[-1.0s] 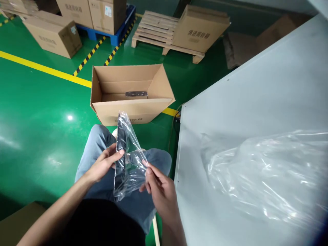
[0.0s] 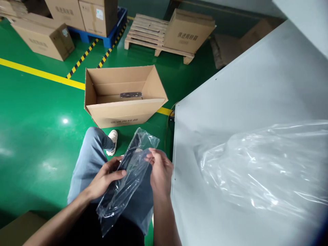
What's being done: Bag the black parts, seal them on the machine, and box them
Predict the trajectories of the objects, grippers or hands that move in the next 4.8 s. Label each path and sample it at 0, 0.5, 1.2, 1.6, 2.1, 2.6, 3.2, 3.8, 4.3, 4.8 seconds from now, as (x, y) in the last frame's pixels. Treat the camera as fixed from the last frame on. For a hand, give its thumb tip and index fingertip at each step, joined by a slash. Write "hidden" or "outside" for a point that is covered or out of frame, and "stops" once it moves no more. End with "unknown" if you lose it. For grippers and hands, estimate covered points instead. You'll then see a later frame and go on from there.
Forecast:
black part in clear plastic bag: (123, 180) (123, 183) (109, 145) (108, 146) (107, 145) (107, 140) (111, 139) hidden hidden (137, 160)
left hand: (126, 169)/(127, 160) (126, 172)/(129, 161) (113, 139)/(114, 138) (109, 137)/(113, 145) (106, 138)/(111, 146) (105, 140)/(110, 144) (113, 148)/(110, 132) unknown
right hand: (152, 148)/(149, 148) (156, 140)/(151, 145) (117, 183)/(115, 173) (123, 188)/(117, 177) (124, 168)/(124, 159) (137, 170)/(138, 159) (121, 173)/(120, 178) unknown

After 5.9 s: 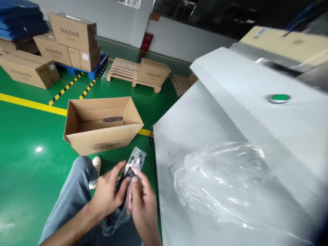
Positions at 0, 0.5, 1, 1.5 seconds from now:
black part in clear plastic bag: (123, 193) (121, 180) (121, 131) (119, 110)
left hand: (125, 178)/(126, 163) (118, 151)/(118, 156) (121, 126)/(122, 122) (115, 101)/(114, 108)

